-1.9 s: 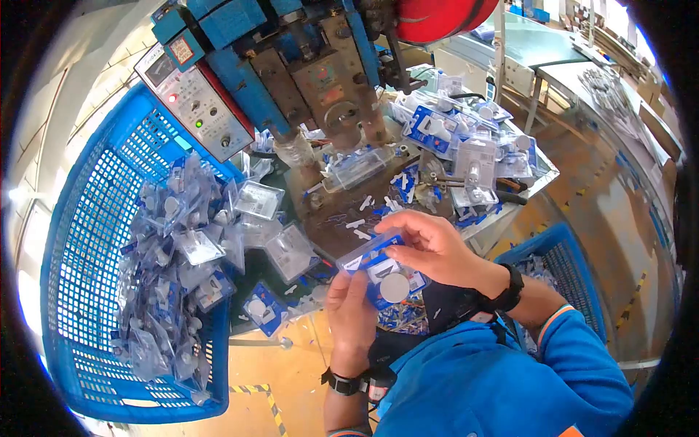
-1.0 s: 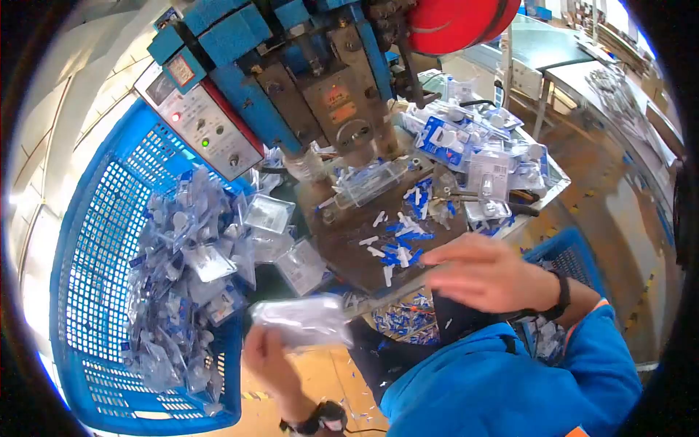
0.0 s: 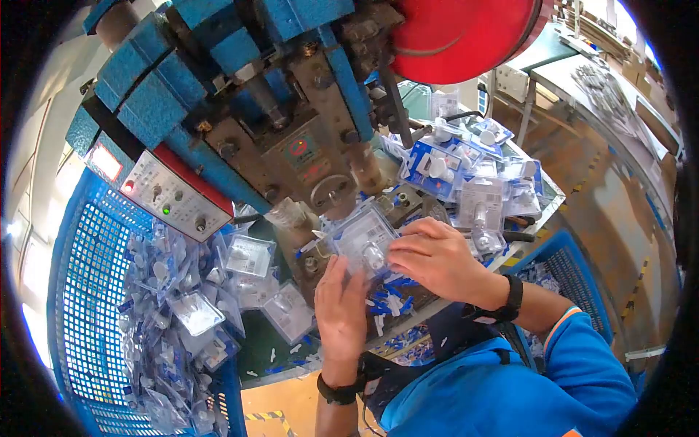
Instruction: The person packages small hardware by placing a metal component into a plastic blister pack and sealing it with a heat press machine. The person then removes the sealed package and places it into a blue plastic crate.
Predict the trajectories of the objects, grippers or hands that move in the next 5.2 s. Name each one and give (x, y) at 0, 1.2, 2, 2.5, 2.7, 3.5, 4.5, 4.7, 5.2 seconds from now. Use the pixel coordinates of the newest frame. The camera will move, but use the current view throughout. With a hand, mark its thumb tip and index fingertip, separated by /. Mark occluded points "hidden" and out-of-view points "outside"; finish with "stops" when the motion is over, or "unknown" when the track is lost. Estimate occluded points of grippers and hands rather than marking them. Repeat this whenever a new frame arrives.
blister pack with blue card: (365, 241) (361, 239) (356, 234) (357, 229) (360, 235) (384, 349) hidden hidden hidden
blister pack with blue card: (289, 311) (289, 311) (289, 311) (289, 311) (289, 311) (289, 311) (290, 314) (283, 337) (415, 322)
left hand: (361, 286)/(360, 270) (361, 285)/(359, 269) (355, 283)/(355, 266) (361, 275)/(357, 252) (363, 279)/(359, 255) (353, 360)/(358, 325) (292, 326)/(263, 313) (269, 336)/(253, 324) (328, 285)/(338, 271)
right hand: (398, 269)/(394, 259) (398, 266)/(393, 257) (399, 262)/(389, 252) (396, 261)/(381, 242) (401, 268)/(385, 249) (410, 325)/(389, 288) (487, 315)/(480, 294) (464, 329)/(450, 309) (461, 311)/(452, 307)

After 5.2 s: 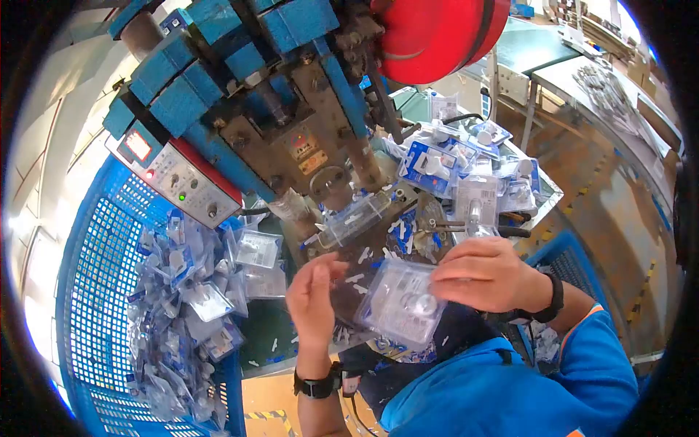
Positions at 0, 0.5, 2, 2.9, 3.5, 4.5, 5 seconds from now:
blister pack with blue card: (403, 302) (363, 229) (360, 228) (353, 218) (366, 294) (503, 275) hidden
left hand: (326, 268)/(336, 256) (365, 275)/(361, 257) (365, 271)/(361, 253) (363, 259)/(354, 238) (370, 320)/(374, 305) (427, 346)/(430, 340) (269, 292)/(265, 274)
right hand: (448, 294)/(439, 288) (401, 258)/(391, 248) (396, 250)/(389, 240) (391, 250)/(386, 241) (400, 288)/(392, 267) (533, 277)/(530, 267) (496, 278)/(494, 265)

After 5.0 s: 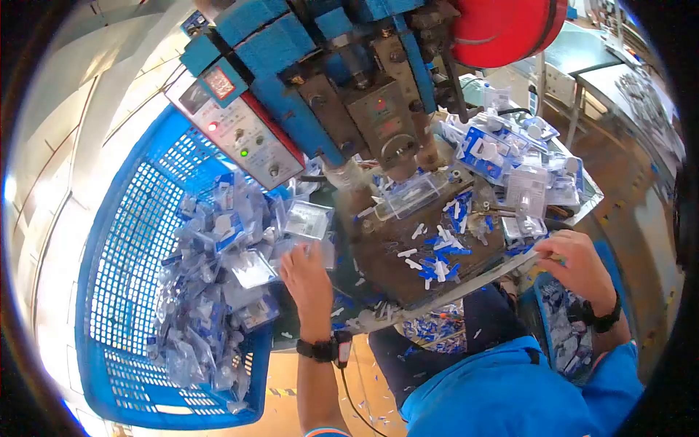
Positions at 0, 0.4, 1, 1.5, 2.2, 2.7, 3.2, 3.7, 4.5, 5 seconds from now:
blister pack with blue card: (307, 220) (313, 248) (450, 238) (419, 203) (419, 199) (419, 202) (419, 202) (419, 204) (413, 195) (414, 199)
left hand: (316, 262)/(315, 243) (295, 234)/(294, 230) (423, 279)/(393, 244) (415, 247)/(416, 229) (413, 244)/(414, 226) (414, 244)/(414, 228) (417, 246)/(417, 229) (416, 246)/(416, 230) (414, 241)/(414, 225) (416, 236)/(413, 215)
right hand: (542, 265)/(541, 251) (540, 275)/(539, 260) (481, 250)/(476, 235) (453, 225)/(447, 212) (453, 225)/(447, 213) (451, 226)/(447, 214) (451, 228)/(448, 216) (451, 230)/(447, 216) (452, 222)/(445, 210) (451, 232)/(439, 218)

